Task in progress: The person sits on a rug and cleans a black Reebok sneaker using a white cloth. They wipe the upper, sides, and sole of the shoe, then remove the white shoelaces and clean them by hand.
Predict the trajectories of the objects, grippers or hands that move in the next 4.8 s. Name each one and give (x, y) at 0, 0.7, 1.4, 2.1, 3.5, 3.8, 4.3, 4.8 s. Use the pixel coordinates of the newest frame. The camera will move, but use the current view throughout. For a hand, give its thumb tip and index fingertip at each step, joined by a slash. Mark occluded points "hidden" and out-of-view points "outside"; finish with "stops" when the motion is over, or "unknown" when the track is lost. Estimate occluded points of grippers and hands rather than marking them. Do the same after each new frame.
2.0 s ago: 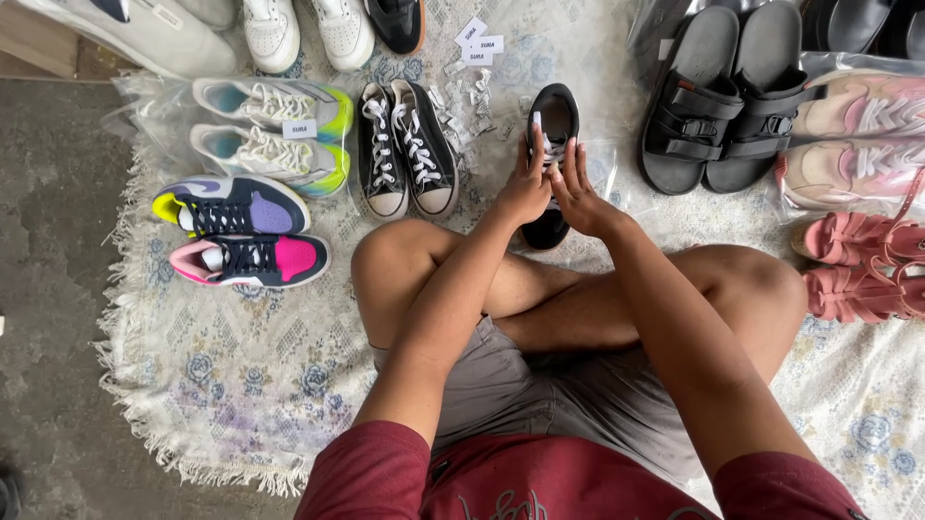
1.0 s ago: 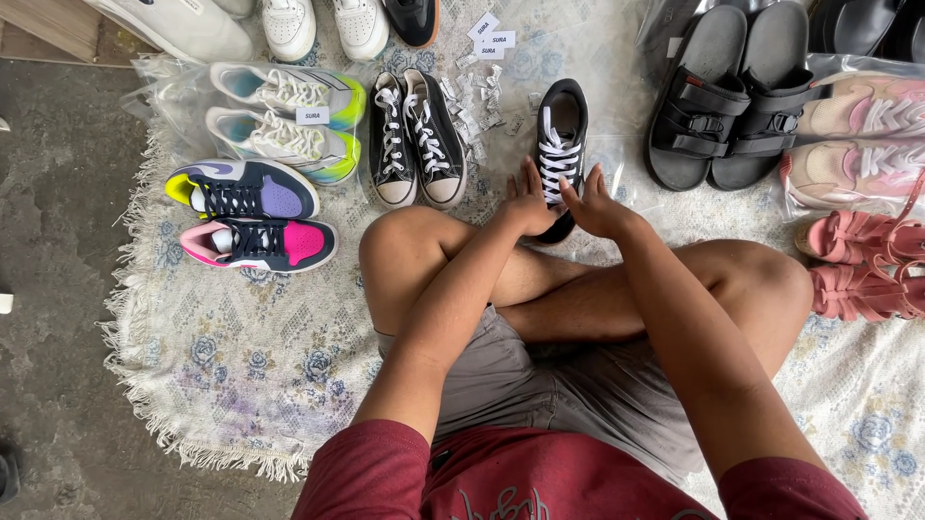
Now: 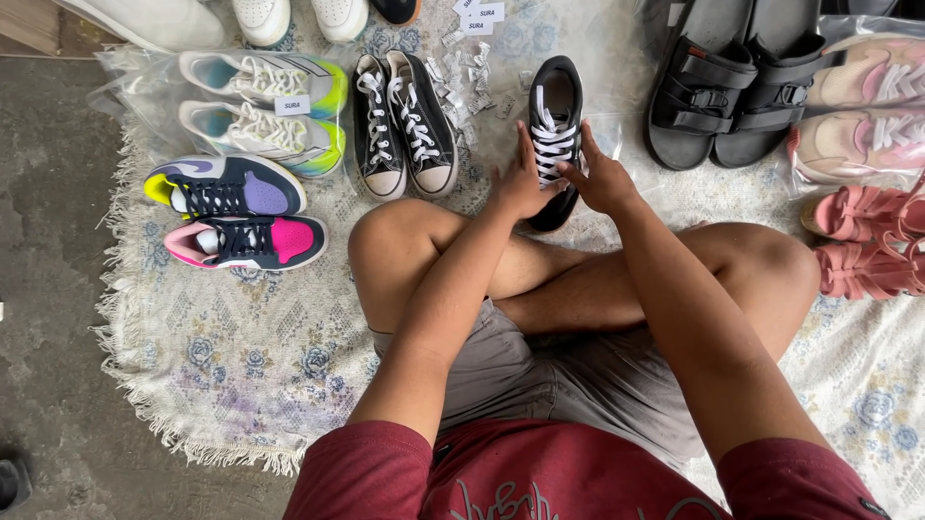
black Reebok sneaker with white laces: (554, 142) (558, 135) (562, 102) (527, 35) outside outside outside outside
black Reebok sneaker, unlaced: (396, 10) (396, 10) (396, 10) (396, 10) (396, 10) (396, 10) (396, 10) outside
left hand: (566, 182)/(520, 120) (568, 186)/(535, 105) (561, 136)/(558, 89) (516, 62)/(515, 21) outside outside outside outside
right hand: (558, 165)/(586, 125) (561, 119)/(589, 91) (555, 124)/(594, 82) (478, 15)/outside outside outside outside outside

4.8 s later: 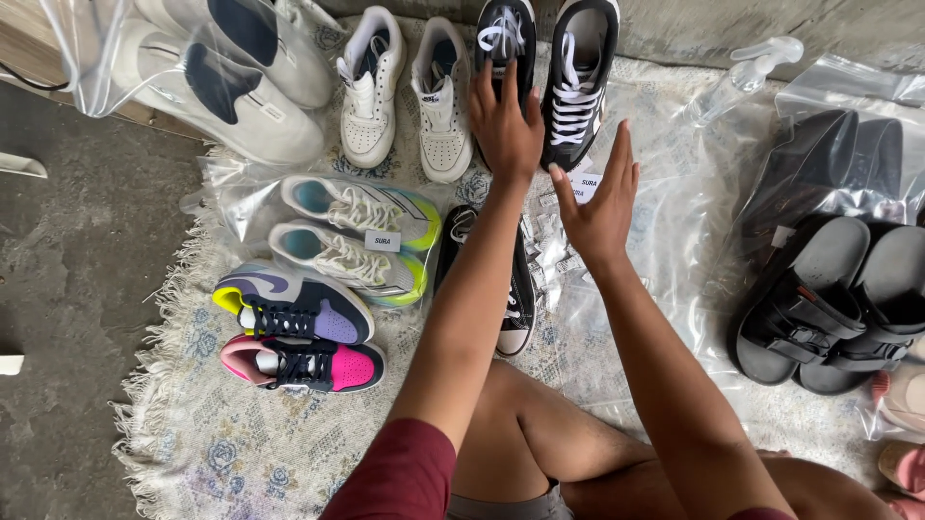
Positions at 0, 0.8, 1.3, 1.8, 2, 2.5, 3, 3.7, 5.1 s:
black Reebok sneaker, unlaced: (503, 69) (497, 63) (514, 91) (624, 224) (667, 275) (655, 294) (641, 307) (624, 312) (645, 296)
left hand: (534, 87)/(513, 59) (529, 70)/(516, 60) (548, 107)/(525, 81) (667, 288)/(660, 258) (712, 341)/(724, 319) (701, 356)/(708, 338) (685, 372)/(684, 363) (636, 387)/(649, 315) (675, 344)/(680, 304)
right hand: (555, 169)/(623, 128) (538, 114)/(550, 70) (540, 84)/(566, 22) (687, 261)/(720, 212) (741, 323)/(783, 280) (725, 342)/(762, 312) (731, 369)/(769, 341) (660, 404)/(666, 337) (700, 351)/(709, 324)

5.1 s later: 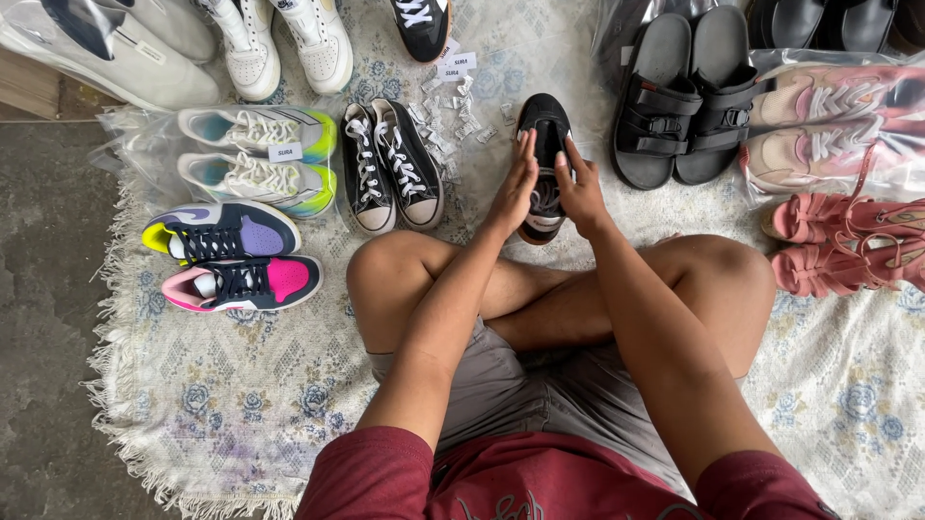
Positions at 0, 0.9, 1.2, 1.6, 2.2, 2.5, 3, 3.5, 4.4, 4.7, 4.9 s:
left hand: (535, 159)/(535, 127) (534, 145)/(526, 107) (529, 142)/(538, 111) (522, 137)/(527, 111) (575, 188)/(555, 126) (564, 191)/(556, 137) (562, 185)/(553, 162) (541, 199)/(542, 166) (507, 152)/(511, 126) (496, 148)/(492, 123) (498, 152)/(485, 131)
right hand: (557, 158)/(568, 143) (589, 144)/(584, 117) (586, 140)/(577, 113) (593, 141)/(580, 115) (580, 147)/(571, 115) (562, 164)/(571, 124) (579, 158)/(566, 146) (546, 161)/(543, 142) (563, 152)/(571, 135) (583, 145)/(584, 134) (583, 148)/(586, 137)

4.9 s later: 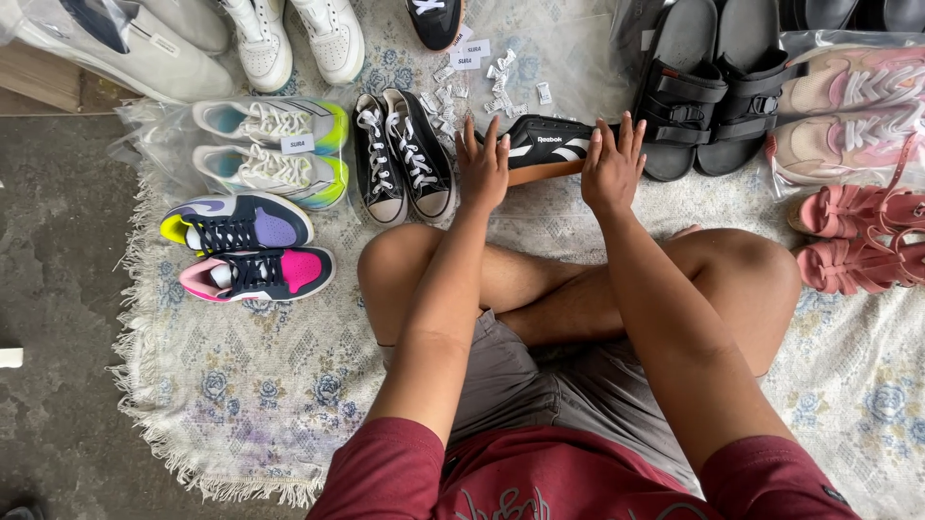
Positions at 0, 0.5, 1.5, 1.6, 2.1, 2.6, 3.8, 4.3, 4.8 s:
black Reebok sneaker, unlaced: (545, 150) (555, 146) (561, 137) (562, 136) (561, 138) (544, 146) (552, 148) (551, 154) (551, 157)
left hand: (507, 138)/(494, 117) (538, 146)/(538, 112) (522, 143)/(511, 114) (523, 144)/(512, 114) (530, 149)/(520, 116) (583, 158)/(584, 121) (540, 139)/(502, 144) (538, 146)/(499, 143) (539, 146)/(493, 140)
right hand: (595, 133)/(598, 122) (540, 156)/(542, 121) (531, 172)/(534, 141) (534, 169)/(536, 137) (533, 160)/(530, 130) (588, 137)/(598, 113) (577, 137)/(608, 137) (549, 166)/(560, 133) (553, 164)/(560, 129)

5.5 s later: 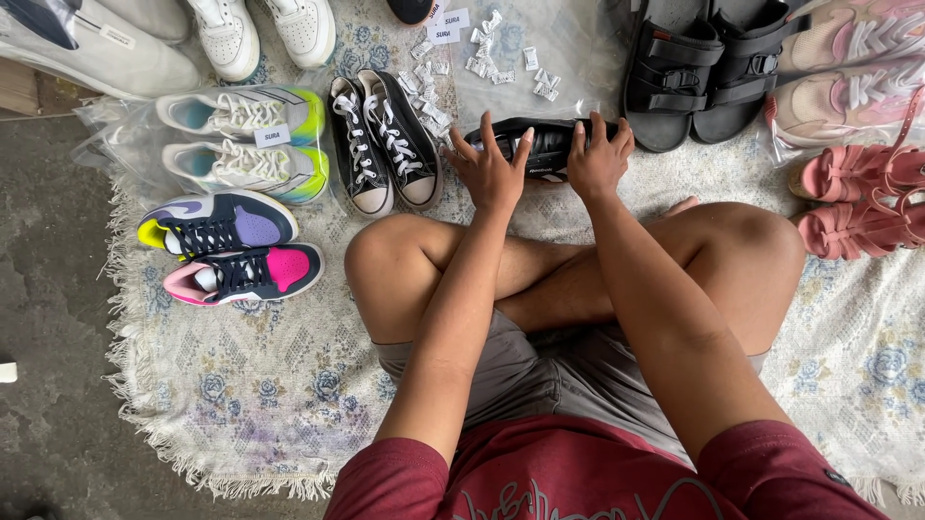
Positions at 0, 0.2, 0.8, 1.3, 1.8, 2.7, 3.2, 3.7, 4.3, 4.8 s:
black Reebok sneaker, unlaced: (543, 147) (539, 152) (532, 131) (526, 129) (525, 128) (536, 141) (535, 133) (538, 123) (534, 122) (530, 125)
left hand: (532, 135)/(484, 120) (534, 144)/(452, 135) (518, 115)/(461, 80) (533, 131)/(490, 112) (531, 126)/(490, 108) (525, 114)/(535, 108) (543, 141)/(545, 104) (526, 126)/(519, 98) (529, 136)/(529, 98) (480, 130)/(460, 110)
right hand: (580, 124)/(592, 115) (558, 113)/(560, 111) (551, 99)/(557, 88) (536, 141)/(558, 110) (532, 138)/(555, 108) (546, 115)/(580, 68) (550, 96)/(583, 60) (559, 97)/(600, 58) (556, 127)/(563, 91) (559, 121)/(586, 85)

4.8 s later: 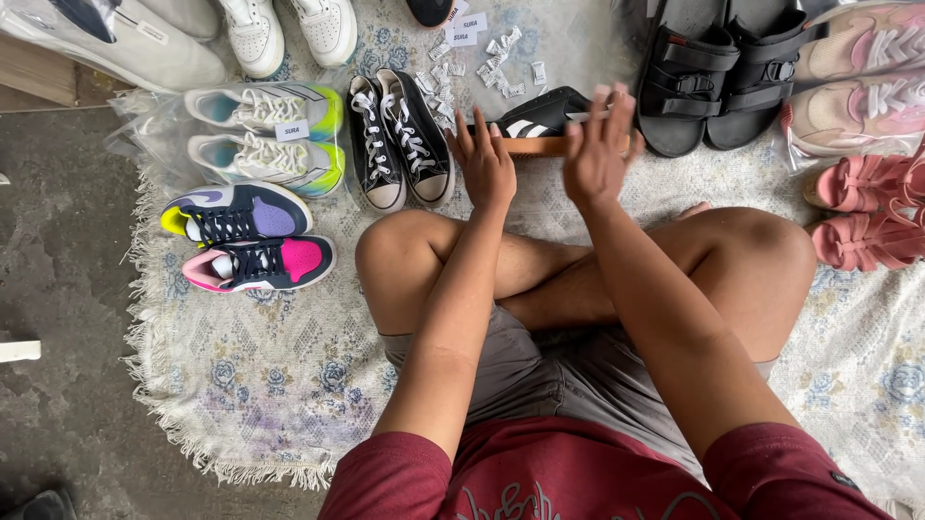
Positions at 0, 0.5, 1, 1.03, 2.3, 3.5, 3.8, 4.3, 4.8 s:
left hand: (494, 129)/(476, 109) (501, 124)/(480, 104) (498, 130)/(480, 108) (497, 131)/(480, 110) (507, 139)/(494, 125) (525, 137)/(508, 136) (499, 133)/(485, 124) (500, 133)/(454, 123) (500, 139)/(460, 131)
right hand: (572, 122)/(600, 87) (589, 136)/(615, 109) (608, 125)/(639, 101) (604, 121)/(638, 95) (543, 136)/(558, 97) (538, 146)/(553, 106) stops

